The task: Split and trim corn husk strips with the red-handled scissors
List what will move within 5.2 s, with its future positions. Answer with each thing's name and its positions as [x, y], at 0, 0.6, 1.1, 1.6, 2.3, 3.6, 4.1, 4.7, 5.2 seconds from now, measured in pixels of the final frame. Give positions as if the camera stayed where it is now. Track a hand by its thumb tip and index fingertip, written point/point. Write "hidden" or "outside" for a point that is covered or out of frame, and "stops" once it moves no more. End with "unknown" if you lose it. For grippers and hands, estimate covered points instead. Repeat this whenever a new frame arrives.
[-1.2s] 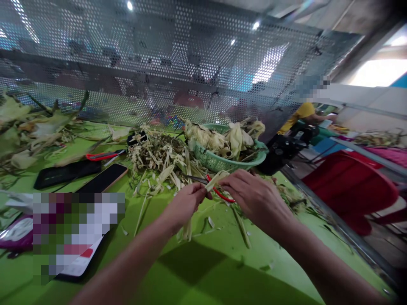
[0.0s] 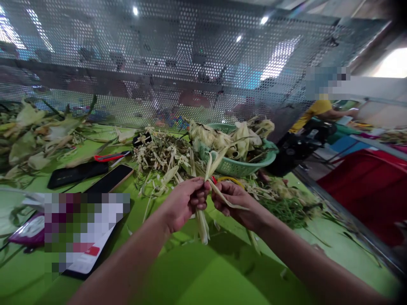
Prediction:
bundle of pale corn husk strips: [206, 185] [208, 186] [210, 184] [201, 182] [202, 183] [212, 191] [202, 182] [196, 181] [200, 189]
left hand: [206, 180]/[208, 190] [204, 189]/[203, 197] [211, 184]/[214, 191] [203, 180]/[202, 188] [202, 182]/[203, 188] [214, 200]/[218, 205] [203, 180]/[203, 185] [197, 178]/[197, 184] [205, 183]/[203, 188]
right hand: [218, 196]/[217, 196] [217, 195]/[214, 199] [219, 187]/[218, 191] [214, 191]/[214, 195] [212, 186]/[215, 180] [218, 188]/[219, 192] [208, 190]/[210, 192] [216, 199]/[212, 199] [214, 188]/[208, 186]

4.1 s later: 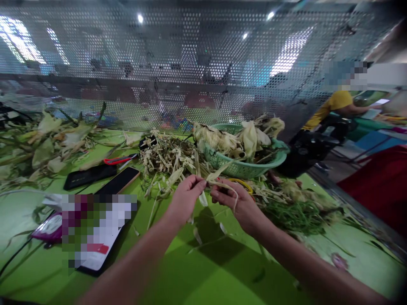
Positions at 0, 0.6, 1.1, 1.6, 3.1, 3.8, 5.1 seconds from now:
bundle of pale corn husk strips: [205, 184] [200, 183] [204, 191] [213, 187] [201, 214] [203, 215] [206, 215]
left hand: [206, 182]/[207, 187] [201, 180]/[201, 186] [209, 185]/[207, 190] [213, 191]/[217, 193] [214, 185]/[212, 194] [218, 199]/[214, 197] [216, 195]/[211, 193]
right hand: [211, 192]/[214, 195] [219, 202]/[216, 201] [218, 190]/[211, 188] [220, 187]/[218, 187] [219, 192]/[218, 194] [220, 194]/[221, 196] [223, 194]/[219, 196]

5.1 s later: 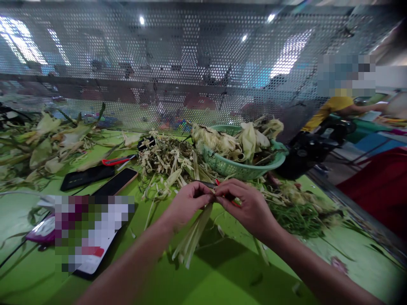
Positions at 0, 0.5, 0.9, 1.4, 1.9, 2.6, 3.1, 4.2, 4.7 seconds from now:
bundle of pale corn husk strips: [203, 218] [204, 218] [201, 219] [198, 224] [202, 218] [203, 209] [206, 193] [209, 190] [200, 213]
left hand: [213, 197]/[209, 195] [213, 197]/[207, 195] [211, 201]/[207, 195] [208, 198]/[214, 195] [209, 196]/[218, 197] [208, 189]/[208, 190] [204, 186]/[201, 188] [208, 188]/[205, 188] [206, 192]/[202, 188]
right hand: [220, 196]/[216, 198] [218, 201]/[216, 203] [218, 201]/[216, 197] [216, 196]/[215, 192] [215, 198]/[214, 197] [221, 192]/[223, 196] [223, 195]/[223, 199] [216, 189]/[221, 193] [217, 193]/[217, 195]

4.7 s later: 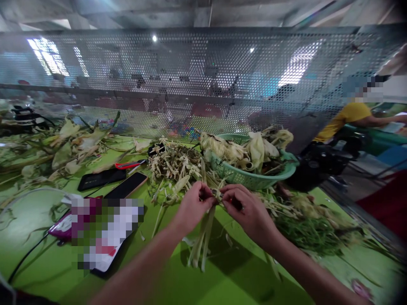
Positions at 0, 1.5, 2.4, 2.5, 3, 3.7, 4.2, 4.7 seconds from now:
bundle of pale corn husk strips: [209, 220] [216, 229] [217, 228] [217, 227] [216, 223] [220, 223] [215, 224] [221, 199]
left hand: [215, 199]/[211, 195] [229, 209]/[222, 206] [224, 208]/[219, 204] [224, 207]/[219, 204] [226, 205]/[216, 202] [221, 206]/[218, 201] [215, 204]/[222, 197] [218, 200]/[224, 198]
right hand: [226, 201]/[225, 203] [232, 201]/[226, 201] [233, 204]/[231, 208] [233, 205]/[232, 208] [229, 207]/[227, 210] [229, 206]/[227, 207] [229, 206]/[228, 209] [228, 200]/[224, 198]

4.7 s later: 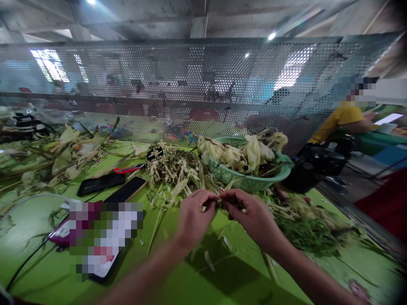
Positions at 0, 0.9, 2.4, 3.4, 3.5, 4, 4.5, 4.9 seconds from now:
bundle of pale corn husk strips: [218, 202] [218, 204] [214, 205] [213, 204] [215, 205] [215, 213] [221, 215] [218, 207]
left hand: [214, 202]/[221, 200] [214, 203]/[223, 200] [218, 199]/[215, 199] [209, 194]/[211, 197] [212, 194]/[214, 197] [224, 202]/[223, 203] [227, 204]/[223, 202] [215, 187]/[209, 188]
right hand: [224, 203]/[221, 200] [226, 205]/[222, 206] [223, 198]/[225, 201] [224, 195]/[222, 196] [224, 196]/[221, 196] [225, 199]/[221, 199] [232, 198]/[227, 194] [222, 210]/[221, 209]

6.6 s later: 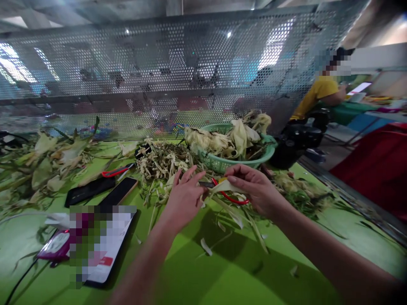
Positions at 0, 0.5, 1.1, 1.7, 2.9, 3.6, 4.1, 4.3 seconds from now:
bundle of pale corn husk strips: [215, 190] [207, 174] [203, 177] [214, 183] [213, 184] [209, 184] [214, 191] [208, 184]
left hand: [202, 195]/[210, 195] [204, 184]/[203, 185] [205, 182]/[207, 190] [213, 189]/[214, 194] [217, 189]/[219, 191] [209, 184]/[209, 186] [225, 199]/[226, 196] [215, 187]/[216, 186]
right hand: [229, 176]/[227, 174] [231, 171]/[229, 168] [220, 191]/[219, 192] [232, 172]/[227, 173] [230, 176]/[226, 179] [222, 184]/[221, 179] [219, 187]/[222, 191] [222, 182]/[219, 181]

